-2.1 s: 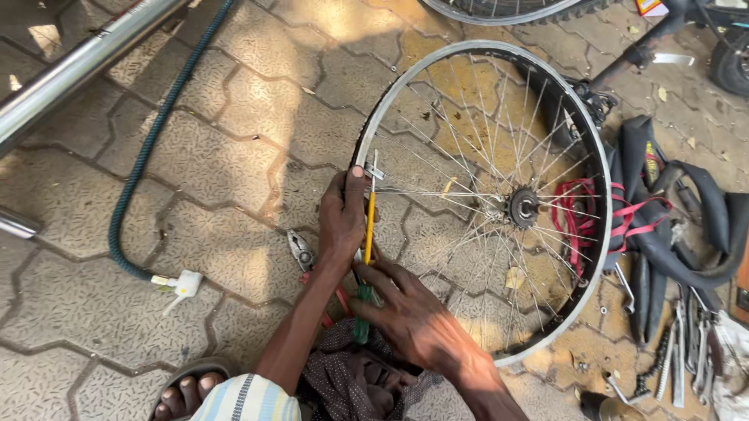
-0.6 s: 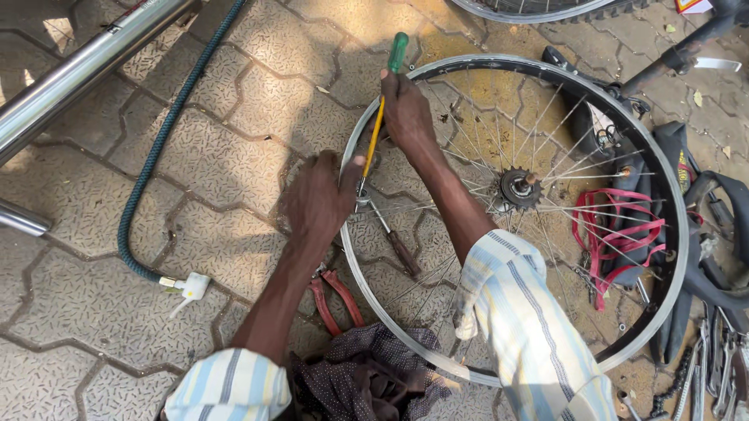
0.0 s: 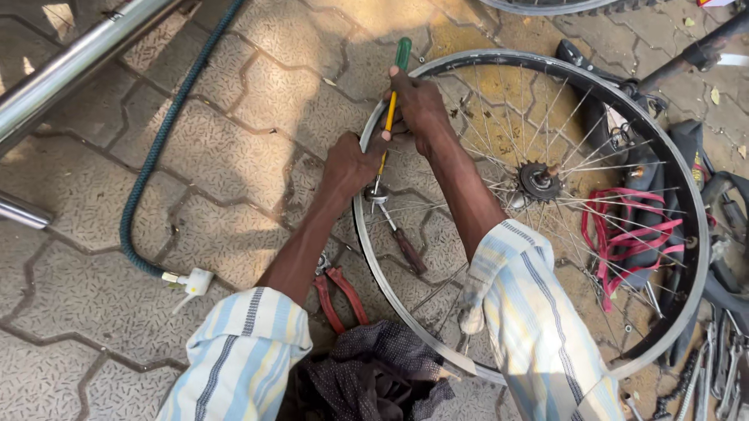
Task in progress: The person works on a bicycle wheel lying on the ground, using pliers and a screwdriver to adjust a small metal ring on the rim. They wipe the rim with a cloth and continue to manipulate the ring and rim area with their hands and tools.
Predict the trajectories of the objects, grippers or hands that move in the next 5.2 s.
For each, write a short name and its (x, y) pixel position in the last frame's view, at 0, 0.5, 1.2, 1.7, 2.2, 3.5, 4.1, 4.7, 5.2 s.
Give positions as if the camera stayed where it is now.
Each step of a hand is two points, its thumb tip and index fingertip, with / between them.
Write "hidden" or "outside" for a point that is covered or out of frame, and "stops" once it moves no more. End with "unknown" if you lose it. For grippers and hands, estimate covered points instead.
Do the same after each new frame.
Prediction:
green and yellow screwdriver: (390, 117) (386, 116) (383, 116) (383, 115) (382, 112) (376, 110) (367, 108) stops
brown-handled screwdriver: (400, 237) (397, 233) (433, 277) (436, 248) (415, 231) (396, 242) (392, 240) (399, 205) (417, 243)
left hand: (397, 129)/(360, 147) (389, 125)/(363, 133) (396, 127)/(373, 127) (393, 119)/(367, 131) (395, 124)/(370, 131) (387, 116)/(364, 131) (360, 143)/(367, 165) (354, 195)/(368, 208) (345, 193)/(368, 204)
right hand: (386, 57)/(381, 92) (406, 238)/(420, 248) (444, 285)/(437, 273) (449, 256)/(438, 245) (417, 230)/(416, 239) (386, 250)/(391, 237) (394, 255)/(393, 241) (408, 199)/(409, 212) (417, 255)/(421, 240)

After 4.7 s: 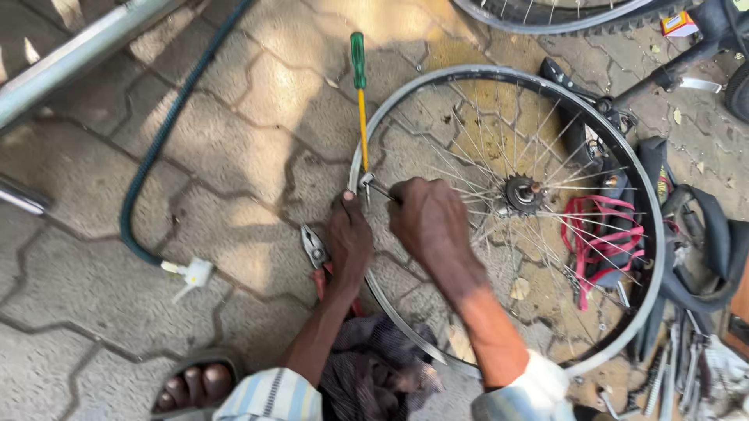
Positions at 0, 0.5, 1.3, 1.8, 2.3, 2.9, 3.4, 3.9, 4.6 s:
green and yellow screwdriver: (362, 110) (362, 110) (362, 110) (320, 166) (298, 220) (283, 131) stops
brown-handled screwdriver: (397, 202) (408, 238) (397, 272) stops
small metal ring spoke key: (366, 180) (366, 180) (373, 186) (421, 220) (398, 206) (372, 191) stops
left hand: (350, 194)/(362, 209) (341, 192)/(362, 204) (344, 190)/(359, 199) (346, 188)/(363, 196) (347, 196)/(323, 169) (346, 187)/(354, 170) stops
right hand: (404, 198)/(404, 210) (411, 252)/(414, 239) (359, 192)/(376, 188) (411, 222)/(419, 215) (381, 202)/(382, 186) (370, 204)/(372, 177) (375, 186)/(372, 183) (373, 204)/(371, 175) (368, 190)/(369, 174)

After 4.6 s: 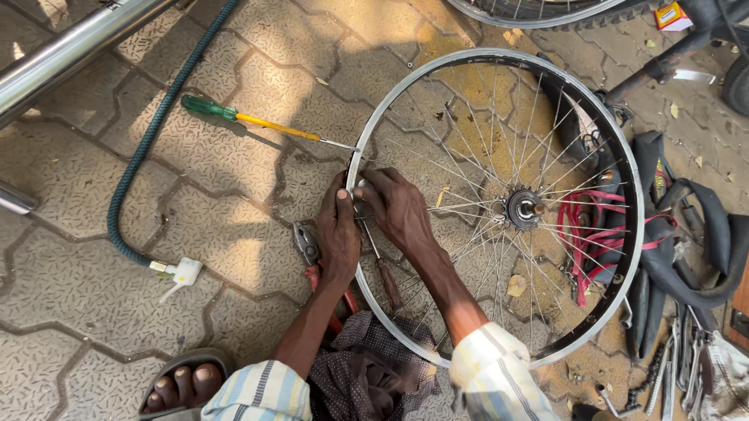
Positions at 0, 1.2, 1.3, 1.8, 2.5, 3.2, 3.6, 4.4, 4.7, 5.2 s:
small metal ring spoke key: (362, 188) (370, 197) (379, 187) (374, 171) (369, 167) (375, 169) (382, 170) (375, 161) stops
left hand: (342, 186)/(347, 166) (343, 192)/(348, 176) (343, 190)/(348, 172) (348, 198)/(349, 172) (346, 196)/(351, 171) (357, 187)/(343, 160) (366, 158)/(364, 150) (369, 160)/(364, 152) (357, 149)/(373, 168) (356, 148)/(369, 158)
right hand: (360, 188)/(361, 172) (378, 193)/(384, 191) (383, 187)/(387, 184) (379, 161)/(382, 166) (374, 169)/(372, 157) (378, 167)/(383, 163) (390, 166)/(390, 159) (399, 183)/(382, 151) (397, 176)/(391, 142) (380, 155)/(392, 179)

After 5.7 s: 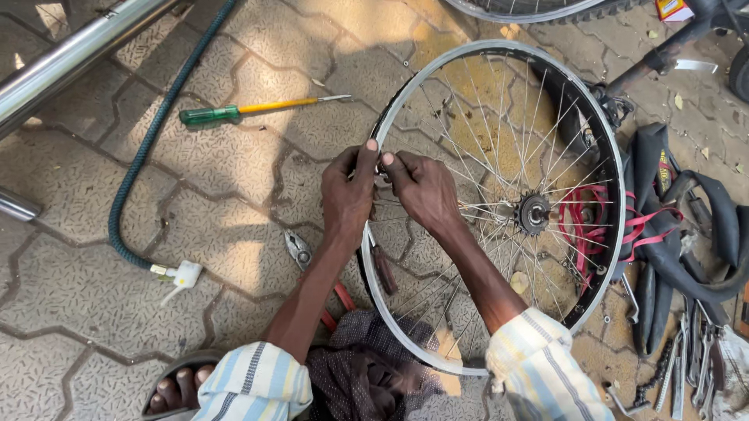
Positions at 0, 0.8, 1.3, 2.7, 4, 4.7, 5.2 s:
left hand: (368, 142)/(379, 160) (367, 135)/(379, 159) (366, 142)/(377, 163) (363, 164)/(372, 151) stops
right hand: (384, 155)/(392, 177) (400, 174)/(382, 147) (388, 155)/(385, 166) (393, 165)/(389, 154) (380, 180)/(388, 150) (380, 175)/(383, 156) (392, 159)/(390, 167)

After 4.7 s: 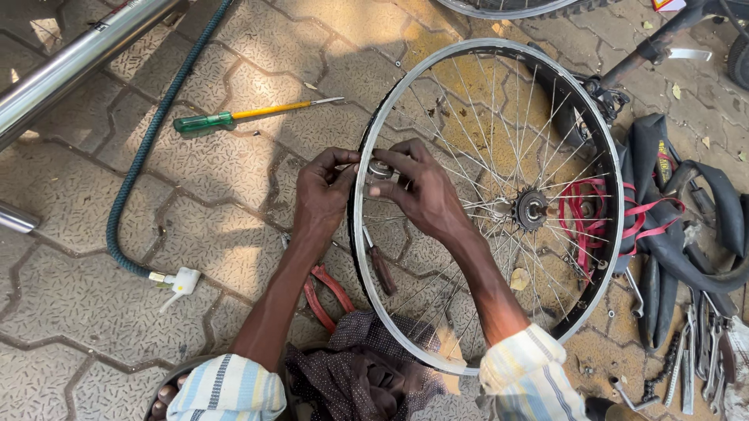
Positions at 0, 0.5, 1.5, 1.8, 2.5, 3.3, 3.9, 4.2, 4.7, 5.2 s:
small metal ring spoke key: (380, 170) (379, 171) (376, 171) (377, 171) (377, 171) (397, 156) (407, 158) (417, 151) (417, 145) (384, 144)
left hand: (357, 169)/(361, 163) (356, 169)/(361, 162) (354, 173)/(359, 166) (353, 171)/(358, 165) (345, 169)/(347, 167) (358, 165)/(359, 145) (353, 163)/(357, 157) stops
right hand: (375, 176)/(378, 157) (387, 159)/(386, 167) (380, 157)/(385, 161) (376, 181)/(382, 165) (387, 162)/(387, 176) (386, 173)/(392, 138) (396, 172)/(410, 145) (404, 165)/(421, 138) (406, 160)/(419, 130) (388, 137)/(395, 125)

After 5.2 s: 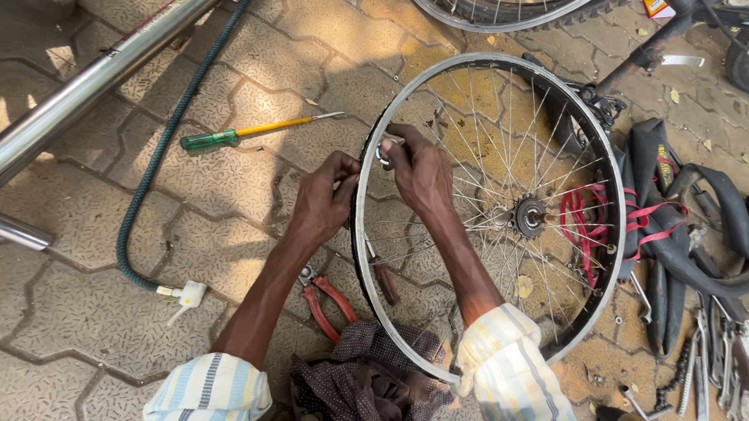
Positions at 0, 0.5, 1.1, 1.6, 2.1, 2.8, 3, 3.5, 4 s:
left hand: (355, 181)/(359, 174) (351, 187)/(354, 179) (353, 187)/(355, 181) (354, 191)/(354, 185) (353, 190)/(353, 186) (354, 194)/(358, 183) (348, 197)/(352, 188) stops
right hand: (387, 149)/(394, 137) (384, 153)/(390, 151) (375, 167)/(387, 144) (374, 174)/(387, 139) (377, 181)/(383, 146) (382, 164)/(391, 151) (380, 158)/(386, 154) (375, 163)/(382, 157) (388, 154)/(390, 158)

